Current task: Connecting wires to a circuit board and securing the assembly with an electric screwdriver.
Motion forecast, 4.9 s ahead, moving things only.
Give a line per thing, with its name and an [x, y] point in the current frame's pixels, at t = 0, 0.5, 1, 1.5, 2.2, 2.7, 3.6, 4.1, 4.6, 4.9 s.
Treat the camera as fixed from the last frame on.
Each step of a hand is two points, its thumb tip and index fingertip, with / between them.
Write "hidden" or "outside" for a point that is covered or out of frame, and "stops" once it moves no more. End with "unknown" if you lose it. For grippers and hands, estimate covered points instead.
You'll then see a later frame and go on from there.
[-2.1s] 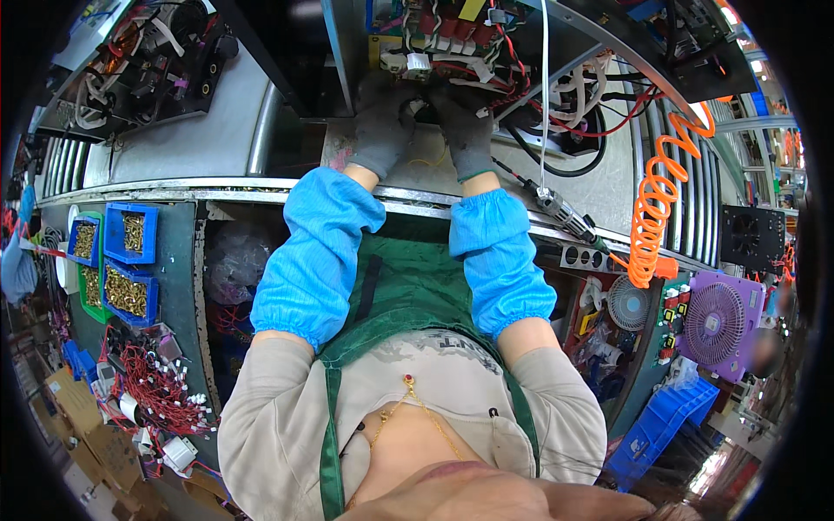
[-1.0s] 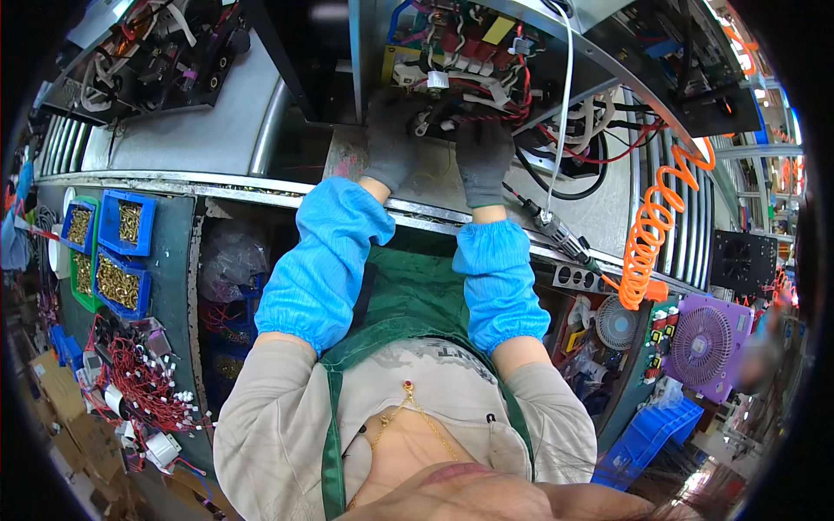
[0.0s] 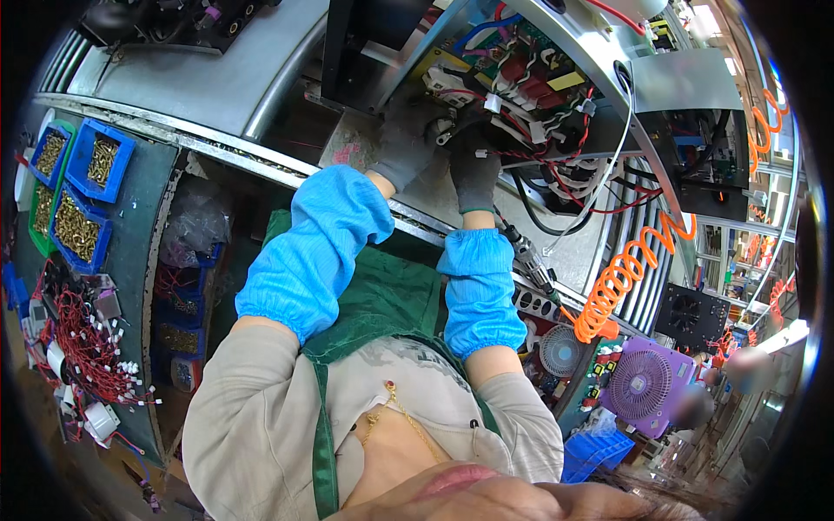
pneumatic screwdriver: [529, 262] [529, 262] [529, 262] [529, 262] [529, 262] [529, 262] [508, 313] [477, 295] [449, 232] [448, 231]
orange coiled air hose: [625, 271] [625, 271] [625, 271] [625, 271] [625, 271] [625, 271] [645, 266] [657, 293] [622, 263] [622, 261]
left hand: [437, 124]/[444, 111] [444, 120]/[441, 103] [438, 112]/[437, 101] [440, 113]/[436, 102] [438, 117]/[438, 107] [435, 114]/[435, 106] [438, 111]/[439, 101] stops
right hand: [458, 140]/[463, 128] [454, 140]/[456, 132] [456, 139]/[459, 132] [458, 129]/[469, 124] [460, 123]/[461, 128] [457, 126]/[462, 122] [520, 262]/[497, 263] [501, 310]/[483, 267] [442, 247]/[473, 198] [442, 247]/[474, 199]

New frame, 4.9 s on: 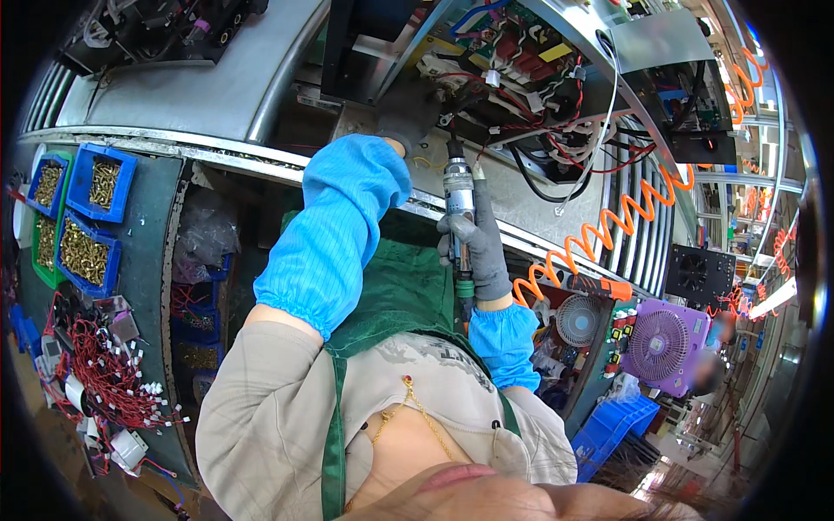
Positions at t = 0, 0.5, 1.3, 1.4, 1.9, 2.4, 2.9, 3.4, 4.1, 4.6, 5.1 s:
pneumatic screwdriver: [460, 208] [457, 209] [425, 208] [424, 207] [425, 211] [463, 260] [506, 260] [470, 276] [449, 267] [451, 268] [456, 264]
orange coiled air hose: [628, 215] [622, 213] [601, 210] [603, 213] [604, 212] [623, 221] [626, 238] [630, 243] [627, 250] stops
left hand: [436, 94]/[434, 85] [438, 97]/[435, 87] [443, 98]/[439, 88] [446, 99]/[439, 87] [434, 101]/[432, 89] [431, 98]/[435, 86] [406, 120]/[406, 109] [407, 140]/[401, 141] [410, 128]/[408, 139] [419, 122]/[417, 133] [431, 75]/[429, 66]
right hand: [458, 223]/[480, 176] [456, 220]/[473, 175] [420, 203]/[448, 166] [419, 202]/[447, 166] [428, 200]/[444, 171] [488, 240]/[457, 230] [511, 257]/[521, 234] [467, 302]/[481, 236] [448, 298]/[453, 229] [457, 296]/[458, 229] [460, 287]/[460, 227]

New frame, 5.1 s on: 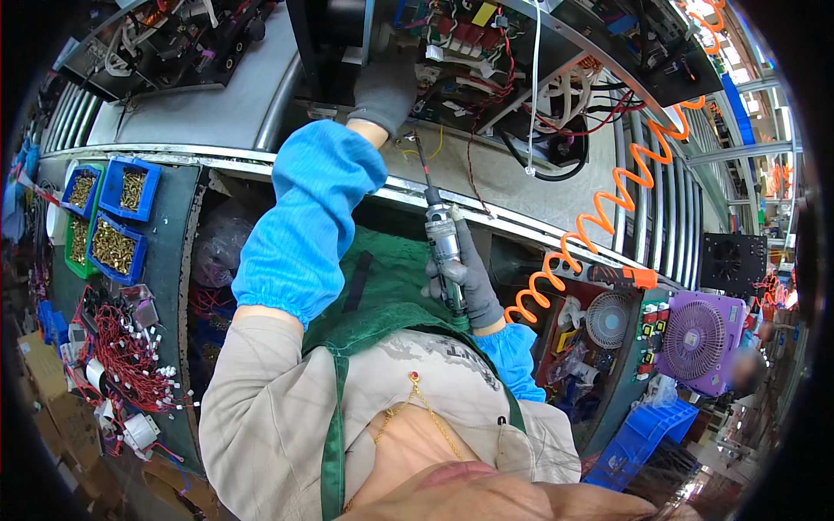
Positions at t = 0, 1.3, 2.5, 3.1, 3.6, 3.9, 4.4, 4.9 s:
pneumatic screwdriver: [446, 247] [449, 251] [420, 191] [407, 195] [412, 190] [394, 194] [397, 190] [393, 186]
black cable with ring terminal: [425, 86] [419, 99] [405, 73] [411, 72] [405, 68] hidden hidden hidden
orange coiled air hose: [612, 202] [615, 201] [593, 183] [587, 184] [584, 185] [580, 184] [586, 190] [581, 177]
left hand: [406, 72]/[403, 64] [393, 117]/[389, 106] [393, 86]/[385, 74] [398, 77]/[395, 70] [388, 76]/[389, 67] [392, 73]/[390, 62] [401, 66]/[403, 55] [395, 68]/[394, 55]
right hand: [448, 269]/[453, 214] [452, 275]/[458, 217] [413, 195]/[433, 150] [396, 196]/[422, 150] [414, 191]/[422, 148] [389, 183]/[419, 142] [392, 175]/[409, 142] [393, 172]/[409, 143]

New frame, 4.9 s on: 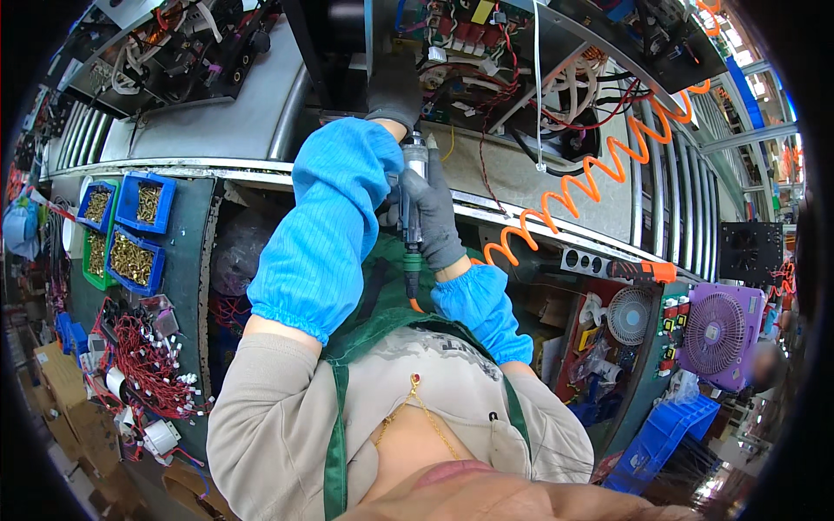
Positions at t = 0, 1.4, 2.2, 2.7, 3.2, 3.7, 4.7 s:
pneumatic screwdriver: [413, 189] [455, 257] [478, 251] [490, 256] [484, 264] [489, 260] [459, 231]
thin yellow wire: [451, 147] [451, 147] [451, 147] [451, 147] [451, 147] [457, 133] [447, 110]
orange coiled air hose: [597, 176] [622, 199] [619, 205] [622, 206] [617, 211] [618, 206] [615, 191]
left hand: [411, 73]/[409, 60] [415, 141]/[418, 148] [434, 101]/[433, 94] [449, 94]/[450, 81] [417, 163]/[421, 148] [424, 121]/[432, 130] [423, 119]/[431, 109]
right hand: [412, 174]/[428, 146] [452, 277]/[464, 222] [477, 269]/[483, 218] [492, 269]/[499, 223] [486, 279]/[495, 230] [498, 278]/[497, 227] [459, 243]/[472, 198]

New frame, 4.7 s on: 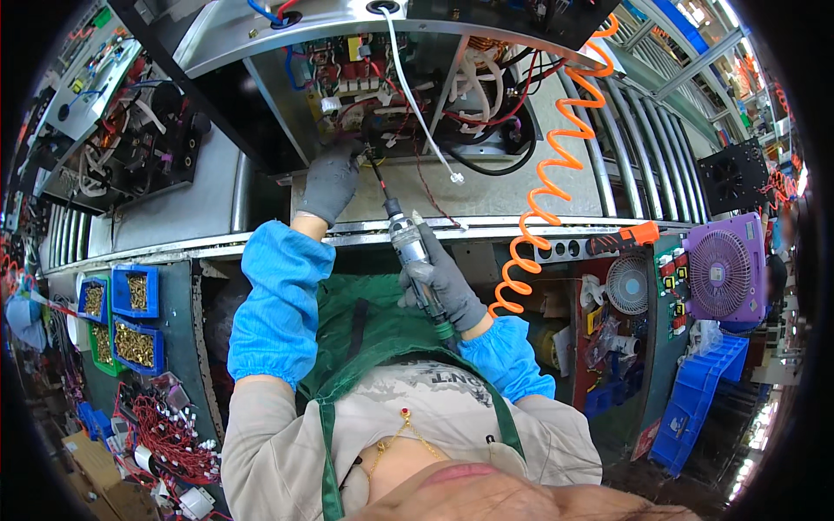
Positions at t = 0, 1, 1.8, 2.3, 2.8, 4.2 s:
pneumatic screwdriver: [413, 258] [389, 227] [373, 235] [371, 231] [378, 230] [552, 313]
thin yellow wire: [370, 146] [370, 141] [380, 140] [383, 137] [384, 135] hidden
orange coiled air hose: [558, 169] [565, 155] [475, 181] [445, 172] [514, 164] [655, 237]
left hand: [354, 160]/[360, 148] [345, 130]/[348, 115] [357, 131]/[355, 122] [357, 120]/[354, 122] [360, 117]/[356, 119] [349, 215]/[350, 207]
right hand: [413, 271]/[420, 221] [382, 228]/[390, 191] [383, 219]/[389, 185] [373, 217]/[387, 185] [371, 212]/[383, 186] [551, 332]/[551, 309]

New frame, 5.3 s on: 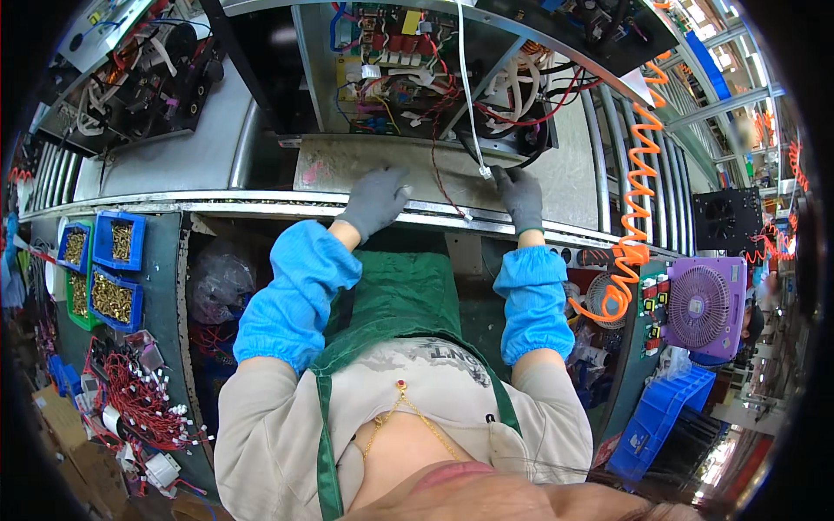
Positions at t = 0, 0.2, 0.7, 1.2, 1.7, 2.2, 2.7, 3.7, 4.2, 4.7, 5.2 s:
metal chassis with circuit boards: [410, 29] [410, 29] [410, 29] [410, 29] [410, 29] [405, 21] [439, 15] [661, 92] [694, 137] stops
red and black twisted wire: [437, 176] [435, 167] [463, 130] hidden hidden hidden hidden hidden hidden hidden hidden
orange coiled air hose: [639, 195] [639, 195] [639, 195] [639, 195] [639, 195] [639, 195] [789, 295] [760, 353] [695, 52] stops
beige pallet board: [450, 159] [450, 159] [450, 159] [450, 159] [450, 159] [465, 173] [522, 148] [671, 178] [677, 176] [683, 174] [689, 171]
left hand: [406, 189]/[405, 176] [420, 177]/[422, 169] [415, 182]/[417, 174] [445, 94]/[444, 96] [367, 129]/[377, 127] [169, 30]/[177, 14] outside [631, 67]/[620, 52] [324, 130]/[318, 129] [114, 89]/[105, 83] [142, 58]/[126, 67]
right hand: [497, 169]/[504, 179] [455, 191]/[467, 190] [509, 151]/[514, 140] [509, 176]/[519, 159] [515, 218]/[524, 192] [620, 101]/[638, 102] [739, 291]/[744, 284] [679, 359]/[679, 355] [613, 147]/[602, 140] [353, 106]/[357, 91] [506, 225]/[508, 214]

